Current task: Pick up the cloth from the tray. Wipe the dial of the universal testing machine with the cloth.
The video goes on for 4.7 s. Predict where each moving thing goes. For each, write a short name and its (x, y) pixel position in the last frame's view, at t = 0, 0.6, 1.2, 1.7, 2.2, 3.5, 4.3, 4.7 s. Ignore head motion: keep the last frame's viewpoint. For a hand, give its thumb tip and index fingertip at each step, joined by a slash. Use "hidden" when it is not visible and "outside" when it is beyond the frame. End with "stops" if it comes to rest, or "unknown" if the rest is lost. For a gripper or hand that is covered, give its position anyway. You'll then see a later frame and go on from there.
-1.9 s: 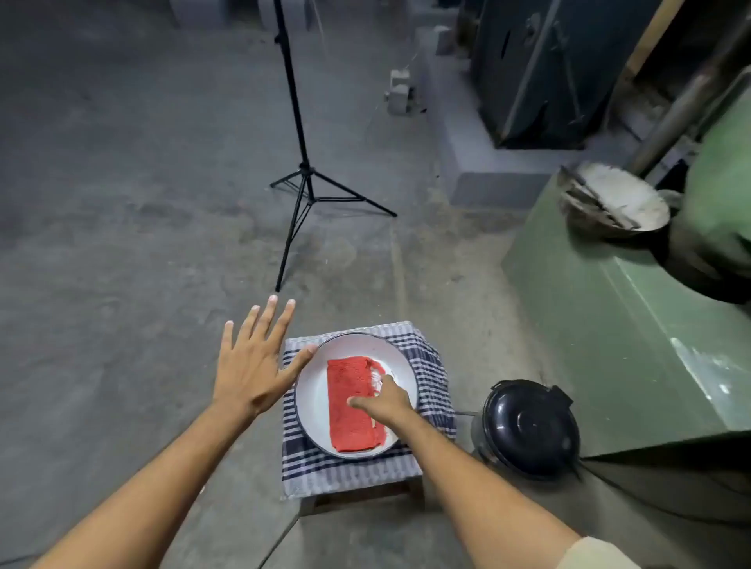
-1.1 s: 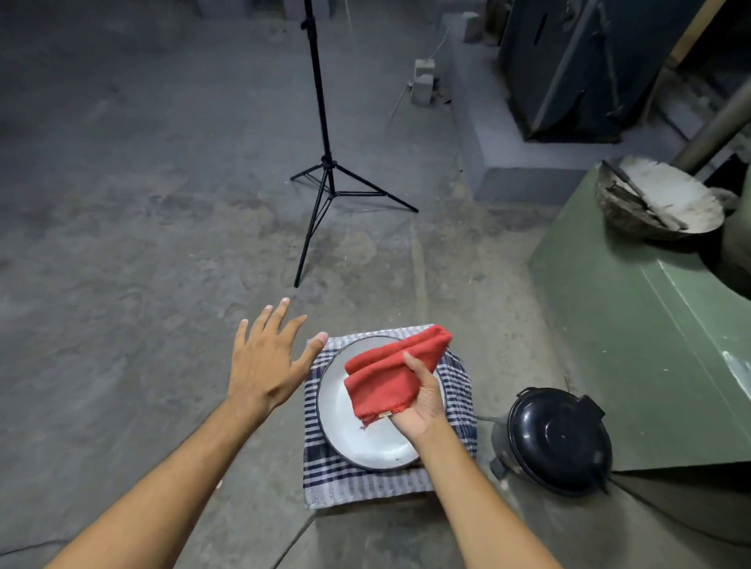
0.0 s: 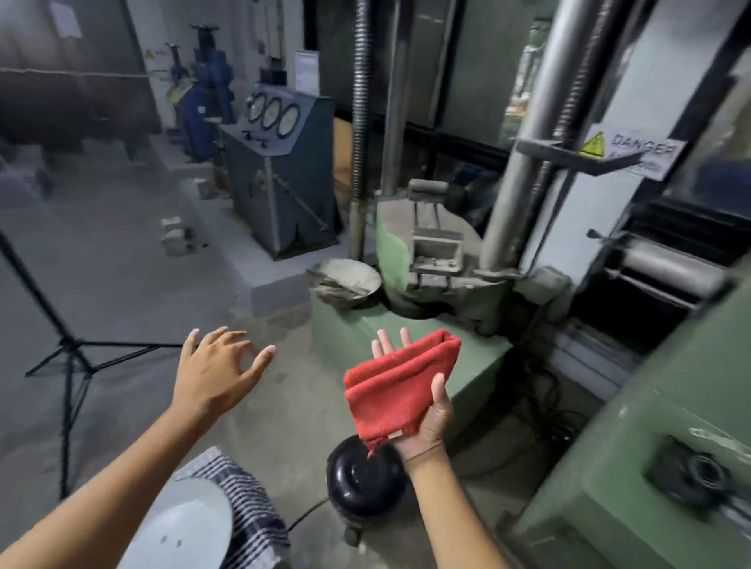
red cloth: (398, 386) outside outside outside outside outside outside outside
left hand: (279, 350)/(262, 365) outside/(670, 354) outside outside outside outside outside outside
right hand: (425, 366)/(399, 340) outside outside outside outside outside outside outside

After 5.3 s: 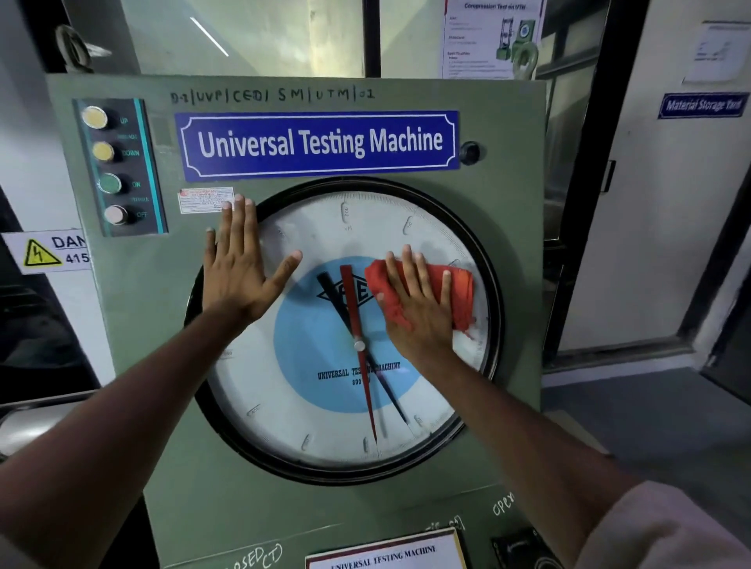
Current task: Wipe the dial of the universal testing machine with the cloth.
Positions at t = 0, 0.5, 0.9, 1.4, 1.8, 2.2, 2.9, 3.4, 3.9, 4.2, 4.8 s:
red cloth: (421, 294) (454, 330) (394, 250) (312, 244) (410, 252) (446, 305) (445, 281) (444, 312) (425, 283) (414, 311) (407, 268)
left hand: (292, 252)/(244, 204) (287, 255)/(246, 202) (268, 255)/(237, 210) (246, 283)/(205, 247) (282, 241)/(243, 198) (311, 228)/(272, 182) (312, 226)/(274, 182) (313, 227)/(274, 183) (309, 223)/(275, 182) (308, 221)/(277, 184) (303, 217)/(277, 183)
right hand: (389, 291)/(396, 255) (419, 314)/(438, 282) (350, 236)/(377, 199) (285, 279)/(258, 232) (377, 243)/(398, 210) (413, 281)/(441, 254) (411, 283)/(426, 249) (413, 304)/(426, 267) (386, 270)/(400, 234) (385, 322)/(391, 271) (371, 263)/(381, 224)

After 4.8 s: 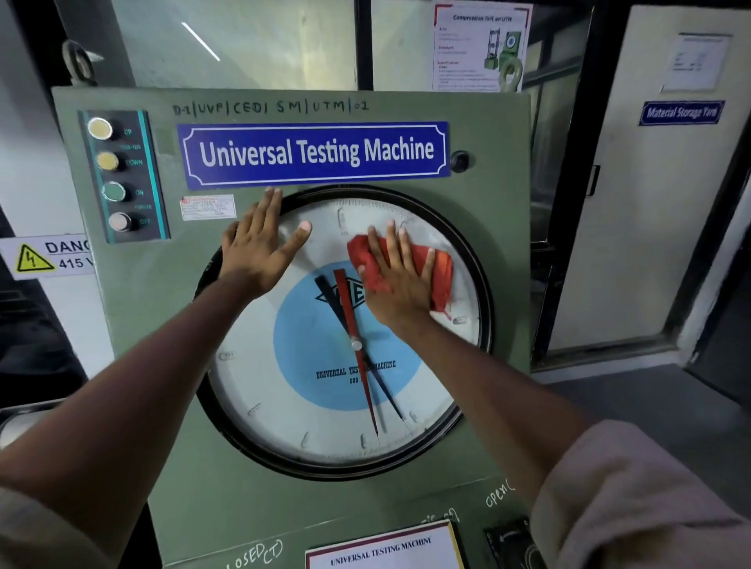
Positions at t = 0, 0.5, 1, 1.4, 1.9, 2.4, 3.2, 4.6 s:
red cloth: (401, 271) (400, 268) (349, 233) (292, 247) (338, 228) (366, 221) (421, 237) (410, 248)
left hand: (303, 224)/(276, 191) (288, 235)/(266, 199) (265, 258)/(238, 213) (249, 275)/(214, 237) (247, 266)/(218, 226) (248, 274)/(207, 235) (291, 269)/(258, 208) (282, 285)/(255, 229)
right hand: (367, 267)/(376, 229) (365, 258)/(386, 222) (302, 231)/(326, 177) (244, 274)/(233, 217) (286, 230)/(302, 183) (325, 224)/(334, 175) (384, 229)/(404, 190) (375, 226)/(410, 196)

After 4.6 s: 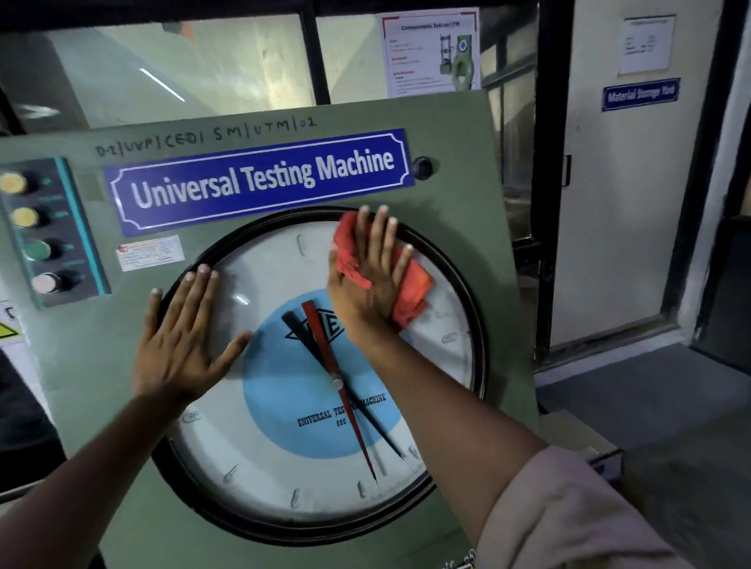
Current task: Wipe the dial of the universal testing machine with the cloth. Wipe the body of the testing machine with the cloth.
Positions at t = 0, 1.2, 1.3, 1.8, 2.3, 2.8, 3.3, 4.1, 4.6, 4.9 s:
red cloth: (380, 267) (291, 282) (322, 269) (433, 359) (379, 287) (172, 321) hidden hidden hidden hidden
left hand: (241, 329)/(203, 271) (228, 354)/(178, 310) (228, 353)/(177, 308) (227, 355)/(175, 307) (220, 325)/(163, 276) outside unknown
right hand: (338, 249)/(372, 211) (254, 290)/(243, 241) (287, 274)/(289, 226) (410, 338)/(443, 313) (360, 268)/(380, 224) (114, 288)/(119, 205) unknown

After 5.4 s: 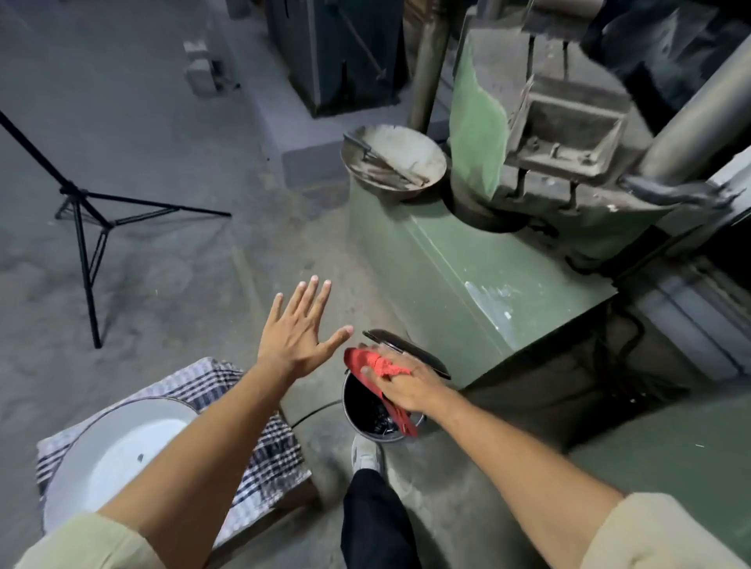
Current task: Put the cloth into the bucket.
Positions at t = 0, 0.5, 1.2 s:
left hand: (350, 326)/(325, 279) (329, 353)/(310, 319) (330, 370)/(311, 338)
right hand: (366, 367)/(369, 346) (366, 387)/(371, 367) (376, 395)/(377, 379)

